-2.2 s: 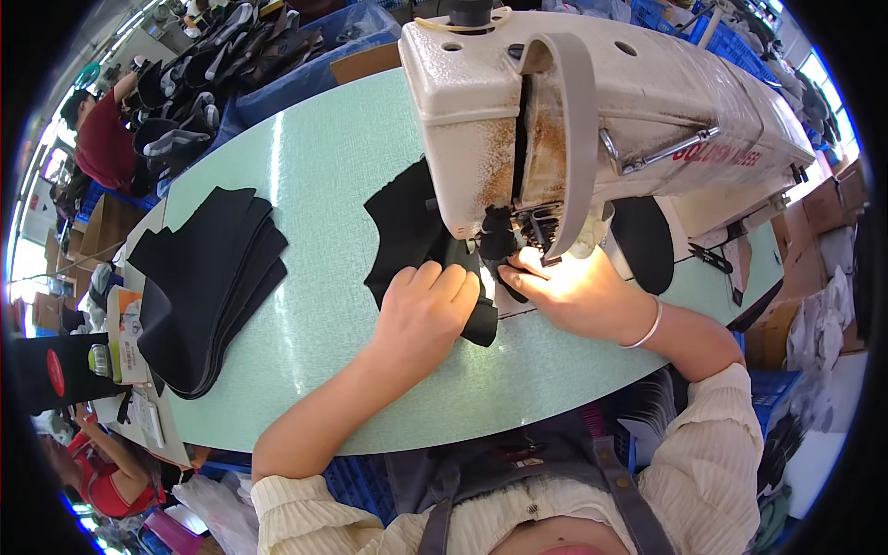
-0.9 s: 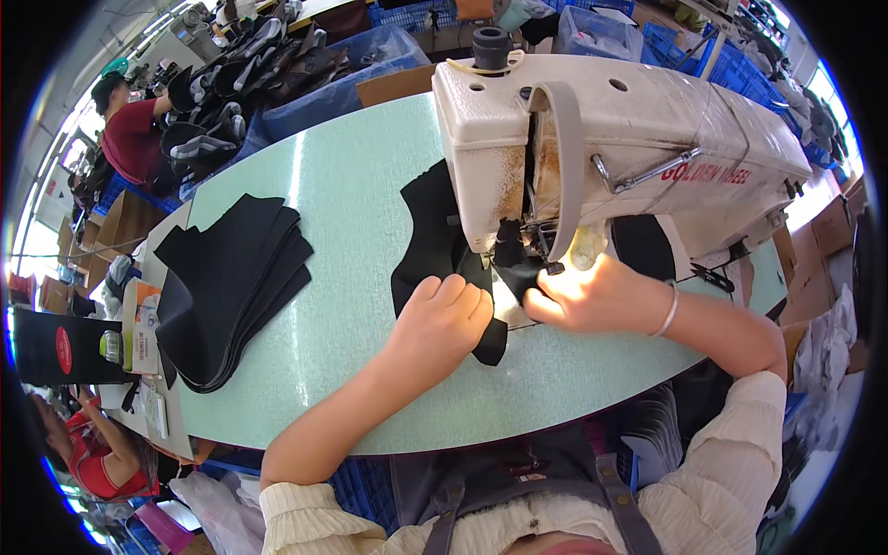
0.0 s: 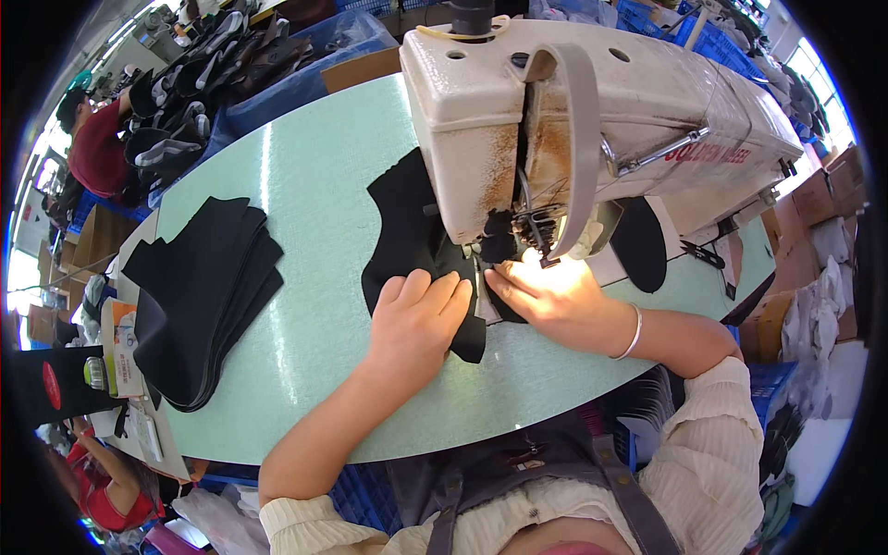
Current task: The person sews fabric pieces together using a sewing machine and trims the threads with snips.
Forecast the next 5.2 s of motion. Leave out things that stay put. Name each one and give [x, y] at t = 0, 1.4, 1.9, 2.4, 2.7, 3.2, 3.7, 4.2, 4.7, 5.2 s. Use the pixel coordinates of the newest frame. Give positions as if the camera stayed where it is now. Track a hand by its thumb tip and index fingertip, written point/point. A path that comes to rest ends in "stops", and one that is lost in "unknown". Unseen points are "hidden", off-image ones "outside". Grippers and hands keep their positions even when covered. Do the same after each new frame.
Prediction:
black fabric shoe upper with gray lining and stitched sole: [416, 233] [417, 236] [419, 226] [405, 199] [405, 196] [414, 207] [422, 216] [416, 203] [427, 214] [427, 218]
left hand: [438, 326]/[466, 285] [448, 331]/[476, 294] [451, 321]/[473, 299] [452, 292]/[464, 277] [458, 295]/[463, 279] [457, 292]/[465, 280] [451, 284]/[461, 273] stops
right hand: [520, 301]/[493, 272] [523, 308]/[503, 280] [518, 302]/[501, 276] [516, 297]/[495, 267] [513, 303]/[496, 276] [546, 262]/[541, 251] [531, 288]/[509, 274] [564, 261]/[543, 247] [549, 251]/[521, 250] [537, 280]/[507, 262]

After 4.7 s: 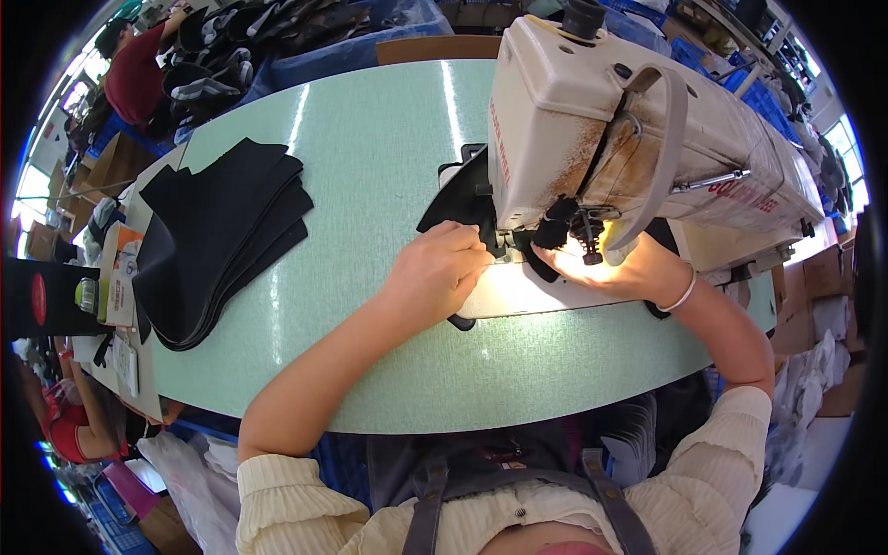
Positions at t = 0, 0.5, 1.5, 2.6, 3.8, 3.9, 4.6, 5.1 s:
black fabric shoe upper with gray lining and stitched sole: [466, 198] [469, 201] [466, 190] [468, 167] [474, 207] [477, 213] [483, 222] [476, 193]
left hand: [478, 269]/[486, 261] [475, 271]/[487, 263] [478, 266]/[491, 254] [441, 244]/[472, 236] [450, 288]/[469, 271] [450, 303]/[473, 286] [469, 303]/[494, 280] [477, 286]/[492, 254]
right hand: [575, 259]/[548, 252] [559, 284]/[534, 261] [539, 288]/[519, 259] [547, 258]/[556, 247] [566, 284]/[559, 268] [569, 287]/[561, 271] [543, 298]/[523, 276] [548, 277]/[515, 252]

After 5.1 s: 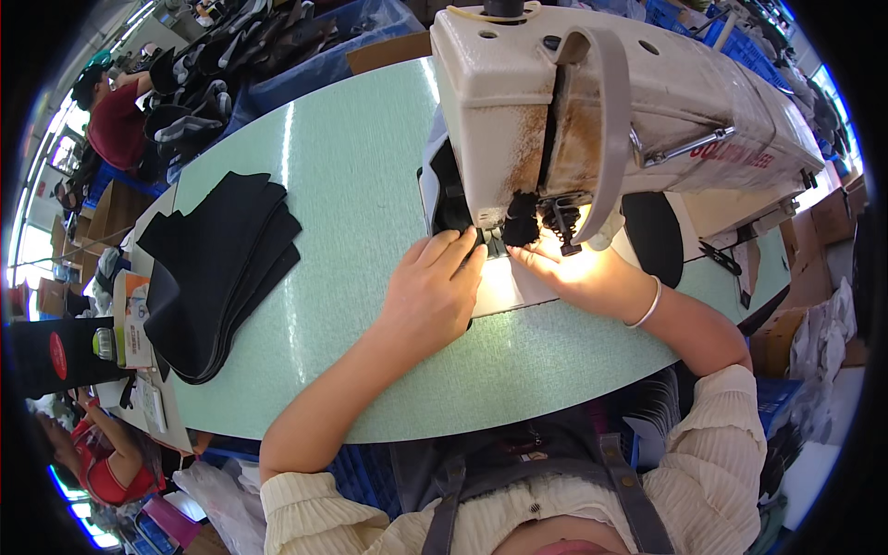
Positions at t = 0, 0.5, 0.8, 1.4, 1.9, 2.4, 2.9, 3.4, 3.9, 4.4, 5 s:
black fabric shoe upper with gray lining and stitched sole: [450, 194] [443, 176] [440, 165] stops
large black fabric shoe upper panel: [211, 264] [211, 264] [211, 264] [196, 271] [97, 309] [331, 290] [355, 363] [419, 402] [437, 405] [436, 393] [434, 383]
black oval fabric sole piece: [655, 239] [655, 239] [655, 239] [655, 239] [655, 239] [655, 239] [611, 240] [581, 239] [572, 252] [579, 246] [597, 242]
left hand: [472, 284]/[482, 250] [476, 275]/[472, 249] [475, 270]/[475, 242] [259, 254]/[233, 254] [109, 293]/[111, 292] [446, 318]/[447, 291] [453, 348]/[445, 280] [491, 335]/[484, 268] [495, 338]/[490, 274] [498, 321]/[492, 262] [500, 312]/[488, 266]
right hand: [545, 264]/[506, 244] [526, 243]/[521, 234] [545, 249]/[518, 227] [643, 157]/[652, 139] [632, 163]/[645, 144] [643, 161]/[653, 149] [664, 243]/[639, 225] [557, 268]/[526, 245] [544, 284]/[520, 254] [542, 277]/[518, 247] [536, 266]/[518, 247]

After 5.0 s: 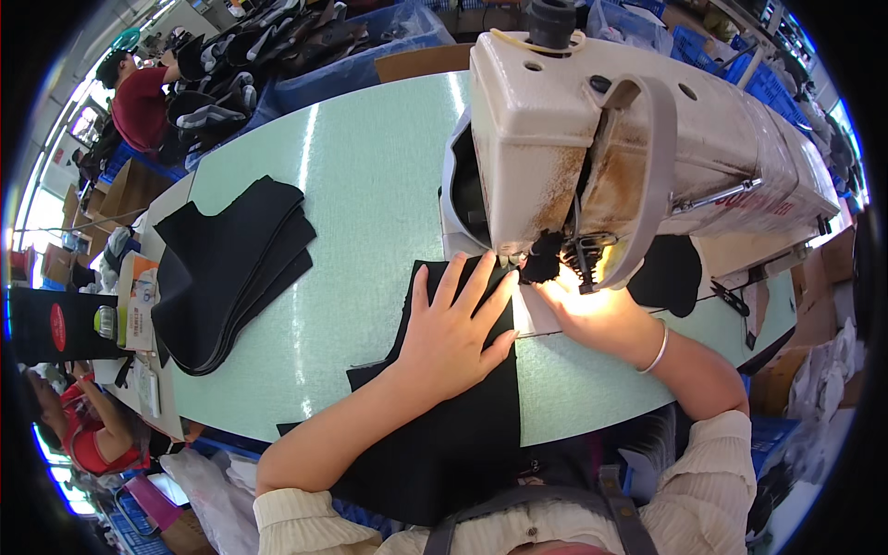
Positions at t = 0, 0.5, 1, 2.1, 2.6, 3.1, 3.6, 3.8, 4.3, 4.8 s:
large black fabric shoe upper panel: [437, 402] [437, 400] [432, 398] [421, 344] [417, 303] [411, 279] [405, 251] [404, 240] [404, 232] [408, 212]
black oval fabric sole piece: [610, 275] [613, 273] [619, 279] [571, 379] [567, 362] [557, 335] [547, 307] [541, 298] [532, 286] [528, 280]
left hand: [509, 337]/[502, 290] [506, 335]/[508, 275] [506, 380]/[502, 293] [508, 402]/[510, 304] [498, 388]/[509, 315] [470, 416]/[479, 406] [472, 380]/[481, 375] [470, 369]/[479, 364] [475, 338]/[484, 332] [471, 320]/[491, 306]
right hand: [548, 294]/[533, 273] [545, 290]/[532, 270] [559, 291]/[551, 275] [538, 325]/[526, 284] [539, 332]/[527, 283] [544, 323]/[536, 289] [548, 305]/[543, 281] [548, 307]/[542, 282] [548, 306]/[546, 278] [555, 295]/[554, 275]

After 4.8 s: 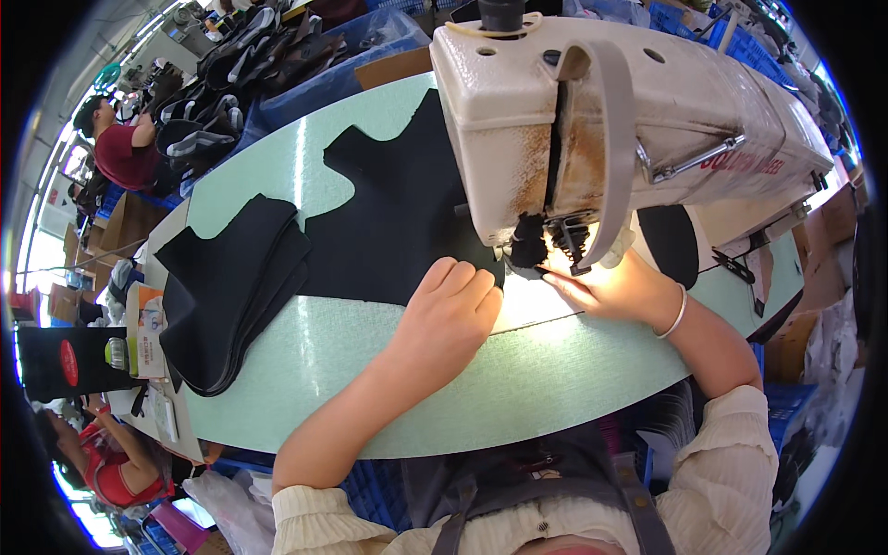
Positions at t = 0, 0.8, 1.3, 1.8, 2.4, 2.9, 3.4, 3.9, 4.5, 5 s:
large black fabric shoe upper panel: [402, 215] [401, 233] [396, 242] [401, 253] [405, 269] [414, 267] [404, 254] [438, 304] stops
black thread snips: [734, 265] [734, 265] [734, 265] [734, 265] [734, 265] [734, 265] [734, 265] [734, 265] [734, 265] [733, 284]
left hand: [473, 315]/[491, 299] [490, 296]/[496, 283] [497, 296]/[501, 281] [471, 313]/[484, 297] [492, 312]/[499, 285] [495, 321]/[502, 297] [493, 299]/[497, 280] [530, 93]/[524, 74] [561, 108]/[570, 102] [510, 104]/[526, 89]
right hand: [554, 281]/[551, 261] [551, 287]/[538, 269] [546, 308]/[522, 281] [560, 274]/[551, 254] [555, 298]/[547, 288] [547, 299]/[532, 279] [560, 302]/[541, 287] [732, 273]/[732, 250] [734, 273]/[733, 255] [731, 281]/[730, 264]

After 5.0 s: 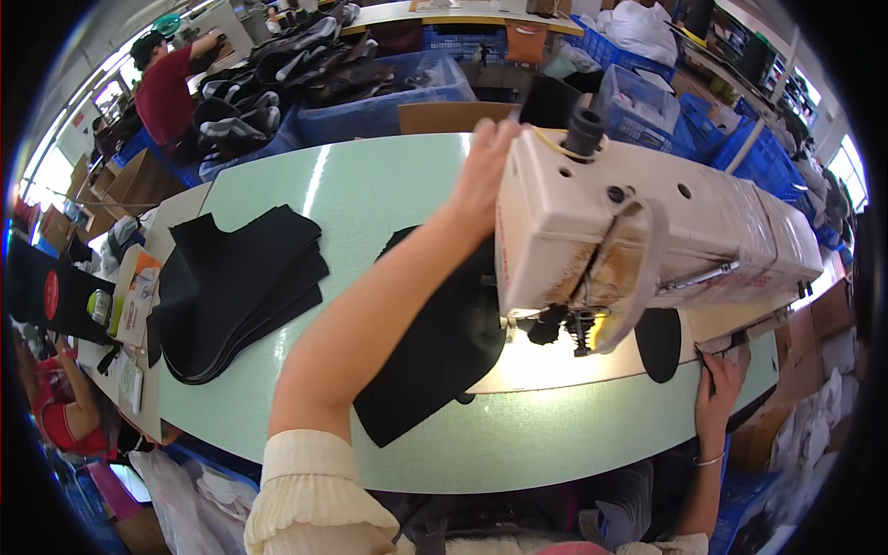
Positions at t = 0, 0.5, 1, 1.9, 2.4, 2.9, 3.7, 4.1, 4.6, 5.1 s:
black fabric shoe upper with gray lining and stitched sole: hidden [350, 228] [368, 244] [360, 243] [353, 244] [349, 240] [310, 418] [367, 475] [354, 417] [367, 472]
black thread snips: [709, 375] [695, 353] [626, 368] [482, 302] [480, 299] [626, 383] [708, 395] stops
left hand: [543, 184]/[559, 172] [445, 263]/[455, 244] [476, 247]/[474, 239] [468, 257]/[464, 249] [469, 256]/[465, 248] [467, 216]/[458, 208] [320, 469]/[324, 428] [338, 522]/[366, 449] [383, 490]/[402, 461] [352, 463]/[376, 395]
right hand: [707, 371]/[709, 356] [698, 368]/[700, 356] [630, 377]/[629, 361] [496, 280]/[467, 281] [493, 274]/[473, 285] [633, 386]/[628, 362] [614, 406]/[597, 392] [414, 424]/[352, 403] [436, 445]/[398, 441] [408, 552]/[393, 546]

